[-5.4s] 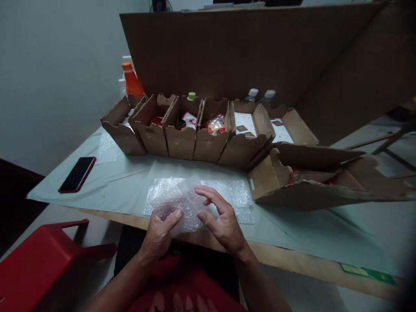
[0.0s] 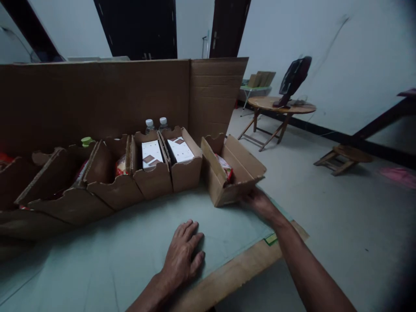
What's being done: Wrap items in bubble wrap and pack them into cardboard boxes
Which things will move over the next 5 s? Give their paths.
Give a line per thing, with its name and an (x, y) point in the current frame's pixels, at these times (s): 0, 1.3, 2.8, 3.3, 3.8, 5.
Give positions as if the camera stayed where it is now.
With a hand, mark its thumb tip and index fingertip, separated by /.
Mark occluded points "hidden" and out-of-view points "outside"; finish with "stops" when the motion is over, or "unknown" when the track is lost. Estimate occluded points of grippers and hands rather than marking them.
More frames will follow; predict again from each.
cardboard box with red snack packets: hidden (203, 156) (190, 152) (178, 153) (161, 154) (161, 154)
left hand: (200, 254)/(203, 237) (197, 288)/(200, 263) outside outside/(50, 311) outside/(31, 311) outside

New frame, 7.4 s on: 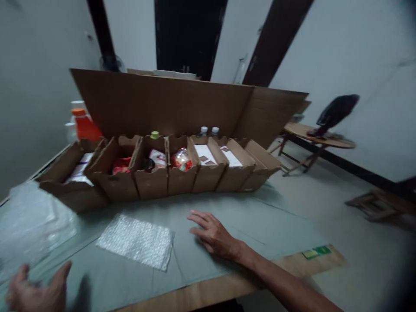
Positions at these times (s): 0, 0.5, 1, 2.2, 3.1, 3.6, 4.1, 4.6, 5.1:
cardboard box with red snack packets: (260, 165) (267, 167) (271, 170) (258, 166) stops
bubble wrap sheet: (136, 241) (137, 243) (138, 245) (148, 251) (145, 254) (148, 260) (176, 266) (286, 161) (256, 164)
right hand: (202, 233)/(191, 233) (268, 176)/(260, 172) (271, 177)/(264, 173) (174, 260)/(166, 256) (159, 269)/(152, 267) (160, 269)/(153, 263) (178, 288)/(171, 249) (292, 164)/(287, 159) (267, 168)/(259, 167)

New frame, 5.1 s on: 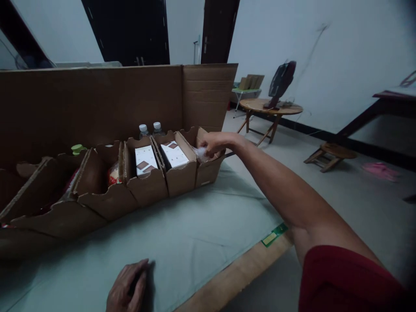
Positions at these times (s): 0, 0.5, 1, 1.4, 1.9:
cardboard box with red snack packets: (208, 160) (208, 160) (208, 160) (206, 158) (232, 190)
bubble wrap sheet: (202, 153) hidden hidden hidden (251, 193)
right hand: (210, 156)/(204, 156) (210, 161)/(206, 160) (206, 162)/(203, 160) (212, 170)/(203, 164) (270, 212)/(250, 215)

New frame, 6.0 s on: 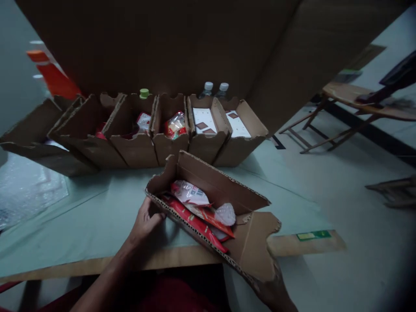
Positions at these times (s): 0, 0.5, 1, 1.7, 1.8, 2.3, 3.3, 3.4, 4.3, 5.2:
cardboard box with red snack packets: (211, 217) (222, 223) (312, 203) (274, 141) (274, 141) (261, 135) stops
cardboard box with white carton: (240, 132) (240, 132) (240, 132) (240, 132) (240, 132) (240, 132) (299, 231) (292, 225) (179, 164) (173, 162)
left hand: (163, 211)/(164, 194) (187, 214)/(176, 193) (264, 218)/(260, 189) (220, 213)/(229, 208) (220, 213)/(228, 208) (219, 213)/(226, 207) (228, 202)/(224, 174) (232, 211)/(231, 188) (148, 193)/(148, 183) outside

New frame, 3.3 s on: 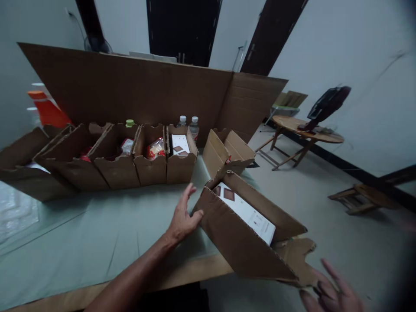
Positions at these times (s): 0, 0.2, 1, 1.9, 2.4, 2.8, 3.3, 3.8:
cardboard box with white carton: (250, 228) (246, 224) (156, 179) (150, 178) stops
bubble wrap sheet: hidden hidden hidden outside outside (19, 261) (60, 264) (56, 253)
left hand: (198, 211)/(194, 186) (202, 219)/(201, 198) (127, 210)/(127, 200) outside outside outside (43, 303)/(61, 293) (45, 289)/(34, 269)
right hand: (300, 282)/(320, 258) (259, 267)/(267, 251) (175, 204)/(179, 201) unknown

